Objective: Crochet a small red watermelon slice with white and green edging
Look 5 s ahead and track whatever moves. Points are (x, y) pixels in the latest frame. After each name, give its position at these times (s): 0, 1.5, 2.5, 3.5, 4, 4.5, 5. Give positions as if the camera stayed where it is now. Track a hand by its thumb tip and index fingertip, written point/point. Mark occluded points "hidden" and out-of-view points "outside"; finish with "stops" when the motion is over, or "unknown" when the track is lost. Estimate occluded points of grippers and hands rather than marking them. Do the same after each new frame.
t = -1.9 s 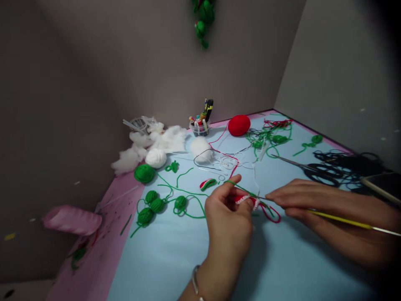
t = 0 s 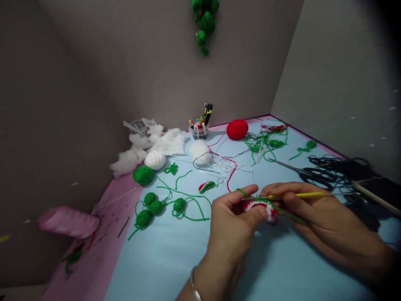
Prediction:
yellow-handled crochet hook: (304, 196) (325, 184) (313, 188) (319, 192) (321, 192) (338, 253) (335, 251)
red and white crochet piece with green working yarn: (263, 210) (265, 225) (264, 224) (254, 208) (253, 208) (249, 205) (248, 205)
left hand: (289, 215)/(258, 185) (286, 221)/(262, 188) (290, 222)/(264, 194) (267, 207)/(250, 189) (264, 204)/(251, 189) (255, 203)/(246, 187) (257, 203)/(243, 185)
right hand: (279, 194)/(271, 192) (299, 190)/(291, 196) (293, 194)/(282, 197) (283, 190)/(276, 195) (284, 189)/(278, 194) (281, 225)/(264, 225) (280, 225)/(262, 218)

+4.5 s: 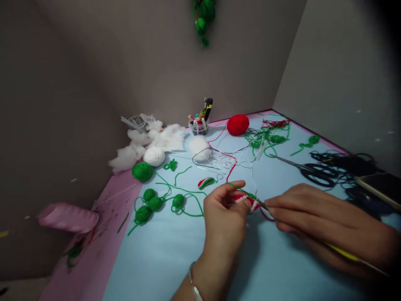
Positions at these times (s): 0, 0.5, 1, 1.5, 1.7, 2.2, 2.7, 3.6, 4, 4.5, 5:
yellow-handled crochet hook: (338, 250) (336, 248) (345, 232) (333, 223) (324, 204) (327, 207) (342, 219) (287, 184) (320, 176) (349, 212) (355, 248)
red and white crochet piece with green working yarn: (248, 201) (247, 202) (249, 200) (249, 203) (249, 202) (249, 202) (250, 201) (271, 213) (268, 214) (262, 210) (257, 206)
left hand: (254, 199)/(245, 183) (256, 199)/(242, 181) (253, 195)/(240, 179) (255, 198)/(244, 181) (254, 197)/(241, 179) (248, 199)/(246, 185) (250, 198)/(240, 181) (280, 208)/(245, 177) (270, 206)/(248, 177) (264, 202)/(247, 178) (255, 200)/(244, 179)
right hand: (281, 221)/(263, 221) (279, 222)/(262, 215) (284, 217)/(267, 209) (280, 212)/(266, 209) (280, 199)/(271, 199) (287, 203)/(277, 201) (291, 210)/(278, 205) (280, 183)/(273, 191) (302, 181)/(295, 187) (299, 211)/(281, 206) (285, 221)/(263, 222)

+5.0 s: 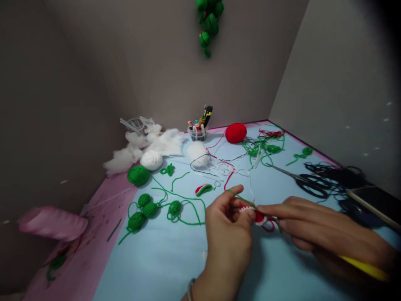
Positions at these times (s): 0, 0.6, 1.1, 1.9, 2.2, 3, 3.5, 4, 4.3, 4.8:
yellow-handled crochet hook: (354, 263) (339, 268) (356, 236) (296, 228) (331, 276) (338, 250) (339, 216) (310, 196) (321, 199) (308, 195)
red and white crochet piece with green working yarn: (256, 216) (263, 215) (267, 215) (270, 215) (258, 216) (251, 211) (250, 211) (262, 219) stops
left hand: (255, 210)/(243, 187) (275, 214)/(237, 184) (287, 221)/(238, 175) (294, 227)/(241, 179) (250, 214)/(260, 193) (243, 210)/(240, 172) (251, 207)/(236, 175) (275, 217)/(248, 187) (273, 214)/(250, 191) (274, 218)/(253, 195)
right hand: (284, 233)/(263, 233) (287, 233)/(269, 230) (295, 222)/(283, 221) (292, 239)/(266, 233) (285, 236)/(263, 226) (295, 241)/(283, 227) (294, 202)/(281, 207) (285, 185)/(278, 203) (289, 191)/(278, 202) (283, 188)/(284, 210)

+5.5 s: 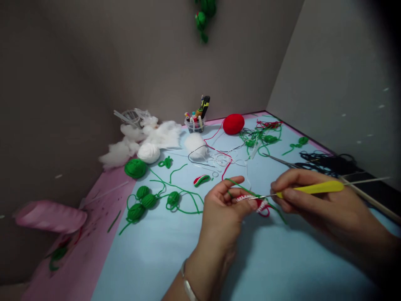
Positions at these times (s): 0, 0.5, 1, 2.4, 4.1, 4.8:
yellow-handled crochet hook: (313, 189) (325, 193) (331, 229) (340, 191) (343, 188) (312, 189)
red and white crochet piece with green working yarn: (255, 203) (253, 203) (249, 201) (259, 208) (261, 215) (269, 209)
left hand: (267, 201)/(244, 179) (264, 198)/(233, 172) (257, 197)/(234, 173) (279, 209)/(247, 176) (286, 212)/(253, 178) (296, 216)/(258, 181)
right hand: (279, 190)/(274, 192) (283, 191)/(280, 193) (282, 209)/(274, 213) (304, 196)/(295, 197) (307, 197)/(298, 194) (281, 193)/(268, 191)

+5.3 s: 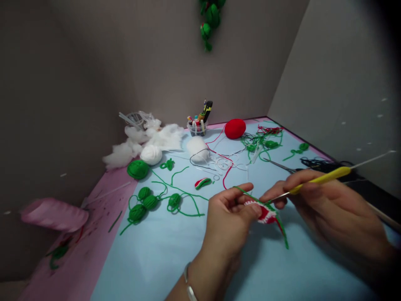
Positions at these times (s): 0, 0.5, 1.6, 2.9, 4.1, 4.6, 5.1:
yellow-handled crochet hook: (320, 181) (331, 190) (336, 183) (340, 190) (319, 182) (307, 189) (303, 184)
red and white crochet piece with green working yarn: (263, 212) (262, 211) (269, 215) (267, 223) (264, 224) (270, 215) (266, 210)
left hand: (270, 205)/(255, 186) (268, 204)/(255, 187) (279, 210)/(252, 179) (285, 221)/(268, 189) (291, 221)/(267, 192) (294, 215)/(269, 198) (283, 208)/(267, 194)
right hand: (297, 182)/(283, 190) (298, 195)/(281, 197) (307, 188)/(294, 192) (312, 200)/(294, 198) (299, 189)/(287, 193) (290, 197)/(279, 196) (281, 186)/(272, 185)

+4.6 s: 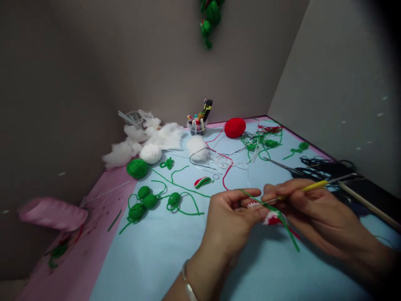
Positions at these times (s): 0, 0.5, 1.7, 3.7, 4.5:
yellow-handled crochet hook: (307, 188) (303, 183) (328, 195) (297, 237) (317, 179)
red and white crochet piece with green working yarn: (269, 214) (266, 209) (258, 208) (257, 205) (279, 224)
left hand: (294, 214)/(269, 197) (283, 207)/(267, 193) (263, 204)/(255, 188) (270, 211)/(224, 171) (299, 219)/(246, 183)
right hand: (290, 196)/(279, 195) (281, 185)/(272, 184) (288, 198)/(270, 196) (258, 221)/(251, 211) (298, 181)/(290, 193)

